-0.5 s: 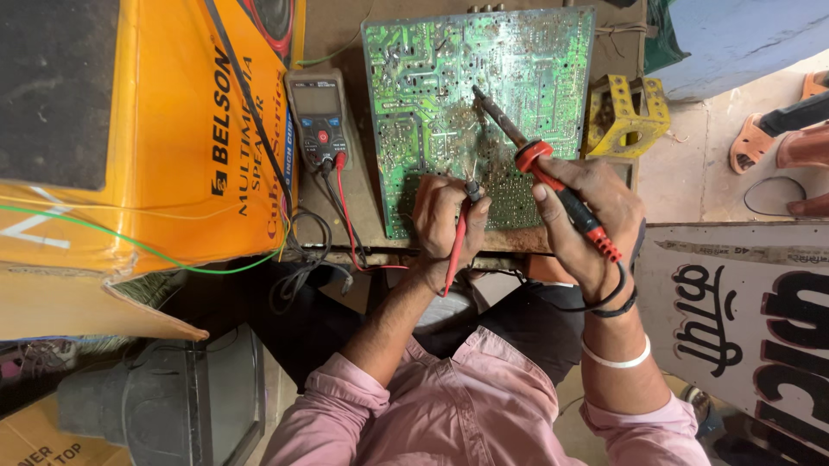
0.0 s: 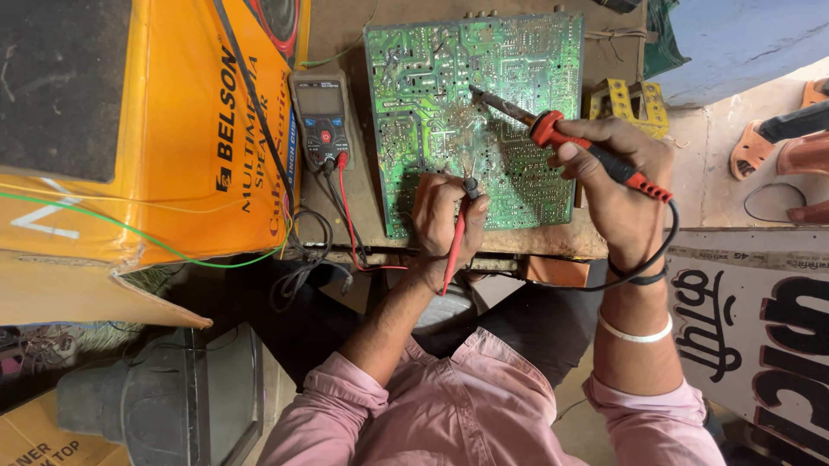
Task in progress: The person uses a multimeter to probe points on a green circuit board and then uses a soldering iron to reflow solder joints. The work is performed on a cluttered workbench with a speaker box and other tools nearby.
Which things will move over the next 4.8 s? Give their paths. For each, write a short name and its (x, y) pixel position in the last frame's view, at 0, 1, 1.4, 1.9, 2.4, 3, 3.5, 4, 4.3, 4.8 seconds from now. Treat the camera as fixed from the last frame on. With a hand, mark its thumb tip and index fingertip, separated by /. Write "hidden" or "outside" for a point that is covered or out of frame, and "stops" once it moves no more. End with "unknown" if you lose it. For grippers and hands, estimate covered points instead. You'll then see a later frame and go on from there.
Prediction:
red and black soldering iron: (557, 132) (539, 155) (556, 147) (538, 156) (512, 168) (526, 160) (603, 178) (620, 205) (614, 221) (569, 241)
right hand: (562, 147)/(563, 129) (546, 173)/(548, 156) (573, 163)/(564, 143) (540, 173)/(547, 152) (509, 196)/(512, 172) (522, 186)/(532, 161) (641, 189)/(610, 177) (655, 217)/(621, 207) (650, 232)/(619, 219) (572, 265)/(584, 247)

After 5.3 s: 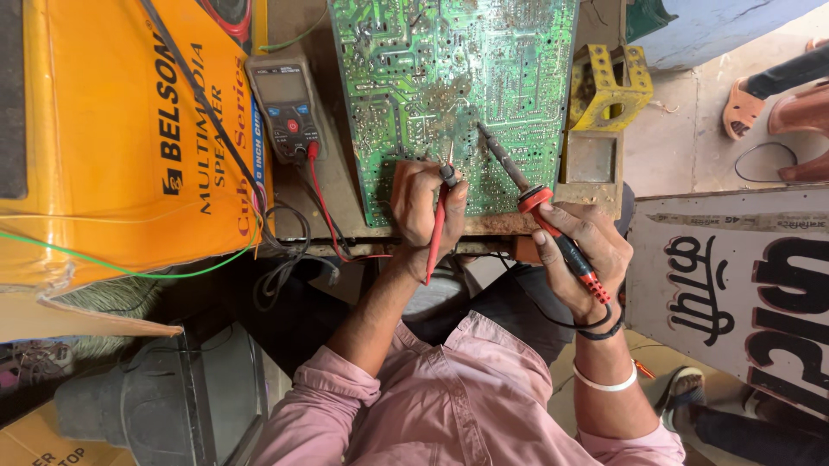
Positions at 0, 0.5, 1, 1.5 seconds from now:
red and black soldering iron: (538, 203) (535, 203) (623, 231) (642, 178)
red multimeter probe: (438, 227) (436, 226) (439, 225) (405, 233)
green circuit board: (455, 106) (452, 106) (458, 105) (476, 117)
left hand: (467, 182)/(451, 176) (466, 182)/(450, 176) (467, 182)/(449, 174) (429, 179)/(411, 168)
right hand: (538, 230)/(550, 206) (535, 228)/(544, 206) (633, 246)/(635, 227) (636, 186)/(646, 175)

